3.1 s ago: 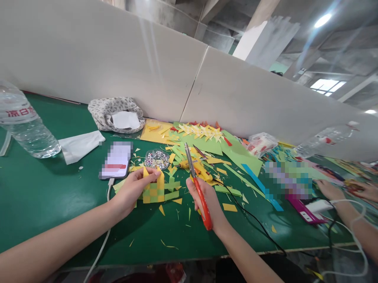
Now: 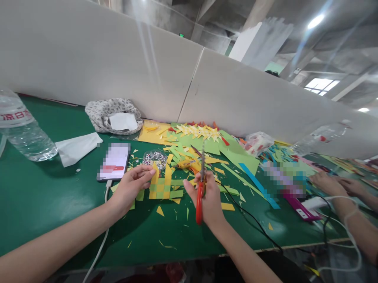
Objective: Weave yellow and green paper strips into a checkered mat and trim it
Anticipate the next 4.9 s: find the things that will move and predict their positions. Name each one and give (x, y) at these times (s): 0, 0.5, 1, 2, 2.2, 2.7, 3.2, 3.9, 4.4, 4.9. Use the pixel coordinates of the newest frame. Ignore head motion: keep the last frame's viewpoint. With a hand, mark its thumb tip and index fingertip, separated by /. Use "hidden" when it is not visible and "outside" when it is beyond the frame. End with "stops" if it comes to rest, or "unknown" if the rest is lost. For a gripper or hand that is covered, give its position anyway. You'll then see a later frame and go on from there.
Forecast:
scissors with red and yellow handles: (201, 183) (178, 194) (177, 195) (201, 179) (196, 179) (198, 180) (191, 182) (185, 189) (192, 183) (178, 193)
yellow and green woven paper mat: (160, 187) (162, 194) (164, 197) (164, 188) (163, 186) (168, 188) (168, 195) (159, 209) (165, 199) (155, 213)
left hand: (156, 170)/(156, 170) (159, 174)/(158, 176) (160, 176)/(158, 176) (157, 172)/(155, 172) (156, 171)/(155, 171) (168, 215)/(183, 219) (164, 187)/(163, 169) (169, 197)/(166, 183) (141, 157)/(141, 169) (158, 174)/(156, 165)
right hand: (183, 183)/(195, 182) (170, 195)/(183, 189) (169, 196)/(182, 195) (190, 174)/(193, 185) (183, 177)/(189, 187) (180, 188)/(190, 184) (176, 191)/(186, 185) (167, 201)/(178, 192) (173, 195)/(184, 188) (162, 209)/(173, 197)

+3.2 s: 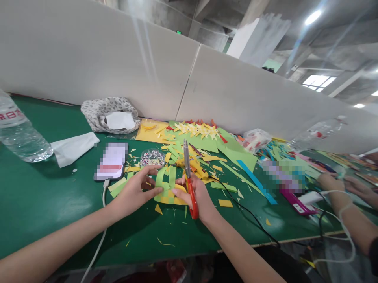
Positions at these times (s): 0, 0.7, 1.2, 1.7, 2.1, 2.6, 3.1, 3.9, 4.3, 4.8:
scissors with red and yellow handles: (189, 179) (182, 186) (189, 180) (176, 191) (195, 177) (183, 187) (196, 177) (212, 171) (185, 185) (188, 183)
yellow and green woven paper mat: (166, 193) (156, 208) (162, 197) (153, 211) (167, 192) (157, 205) (167, 192) (179, 180) (160, 202) (162, 202)
left hand: (161, 185)/(161, 167) (167, 195)/(164, 181) (138, 155)/(138, 168) (155, 172)/(153, 164) (147, 162)/(146, 156) (160, 178)/(156, 162) (156, 174)/(156, 161) (157, 176)/(160, 164) (156, 172)/(156, 161) (161, 181)/(159, 165)
right hand: (174, 189)/(184, 183) (165, 199)/(176, 190) (171, 193)/(182, 185) (160, 207)/(171, 195) (175, 188)/(186, 182) (164, 201)/(175, 191) (175, 186)/(186, 182) (189, 176)/(200, 175) (168, 199)/(178, 190) (170, 196)/(180, 187)

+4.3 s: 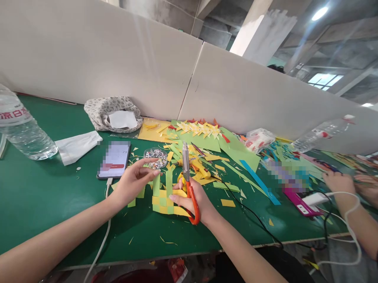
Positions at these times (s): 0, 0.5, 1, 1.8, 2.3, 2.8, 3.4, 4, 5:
scissors with red and yellow handles: (188, 184) (191, 182) (195, 179) (177, 193) (177, 193) (178, 195) (178, 193) (187, 189) (190, 183)
yellow and green woven paper mat: (163, 201) (165, 201) (168, 196) (167, 188) (166, 192) (165, 195) (164, 195) (167, 192) (150, 182)
left hand: (159, 170)/(159, 160) (163, 180)/(161, 164) (162, 179)/(160, 178) (160, 172)/(159, 176) (161, 174)/(160, 179) (161, 174)/(161, 177) (161, 173)/(161, 177) (162, 175)/(159, 178) (157, 168)/(154, 169)
right hand: (170, 198)/(181, 189) (172, 195)/(183, 186) (176, 189)/(186, 183) (170, 193)/(183, 188) (168, 196)/(181, 190) (168, 196)/(183, 194) (169, 196)/(185, 198) (177, 187)/(189, 191) (176, 186)/(188, 179)

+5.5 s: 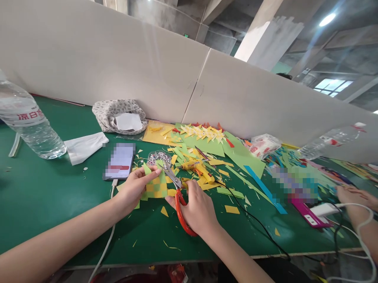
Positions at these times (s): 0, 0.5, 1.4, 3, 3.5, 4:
scissors with red and yellow handles: (180, 194) (179, 197) (181, 198) (200, 182) (196, 186) (188, 195)
yellow and green woven paper mat: (157, 187) (157, 193) (159, 197) (163, 171) (167, 169) (152, 146)
left hand: (162, 171)/(160, 172) (165, 176)/(162, 178) (167, 180)/(165, 182) (156, 164)/(157, 166) (170, 187)/(164, 183) (157, 165)/(152, 164)
right hand: (172, 194)/(184, 191) (170, 198)/(182, 193) (171, 198)/(185, 200) (180, 188)/(188, 184) (174, 192)/(187, 186) (178, 200)/(187, 192)

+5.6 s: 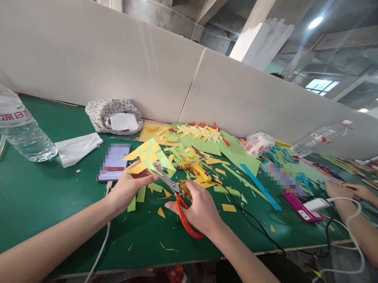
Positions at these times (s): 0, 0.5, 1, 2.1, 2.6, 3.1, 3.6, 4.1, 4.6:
scissors with red and yellow handles: (180, 197) (182, 197) (182, 196) (181, 197) (181, 195) (180, 197) (180, 196) (182, 194) (187, 191)
yellow and green woven paper mat: (150, 153) (148, 152) (148, 151) (153, 157) (155, 156) (156, 158) (156, 157) (157, 157) (144, 149)
left hand: (160, 176)/(157, 164) (156, 171)/(152, 168) (157, 171)/(154, 167) (161, 176)/(159, 173) (157, 172)/(157, 170) (160, 175)/(159, 174) (160, 174)/(157, 173) (156, 169)/(155, 171) (149, 161)/(148, 163)
right hand: (170, 201)/(186, 198) (172, 201)/(187, 199) (172, 200)/(189, 200) (171, 202)/(186, 200) (173, 199)/(188, 199) (171, 200)/(185, 198) (171, 199)/(186, 199) (174, 198)/(188, 198) (181, 192)/(192, 192)

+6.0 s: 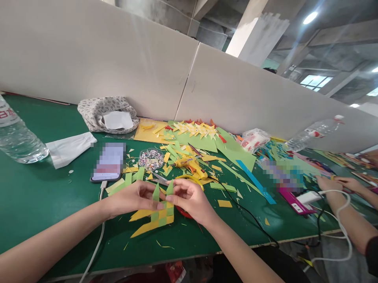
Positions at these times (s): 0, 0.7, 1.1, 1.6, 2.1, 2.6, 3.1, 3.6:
scissors with red and yellow handles: (180, 193) (178, 191) (178, 191) (191, 188) (177, 198) stops
yellow and green woven paper mat: (162, 214) (158, 188) (156, 184) (158, 187) (160, 197) (158, 197) (159, 198) (160, 194)
left hand: (166, 206)/(163, 204) (156, 177)/(150, 182) (152, 169)/(146, 173) (154, 173)/(147, 177) (156, 181)/(152, 181) (158, 181)/(153, 184) (158, 181)/(151, 182) (157, 178)/(153, 178)
right hand: (167, 199)/(166, 185) (191, 196)/(184, 181) (192, 199)/(185, 184) (178, 190)/(189, 180) (168, 204)/(180, 189) (166, 207)/(183, 198) stops

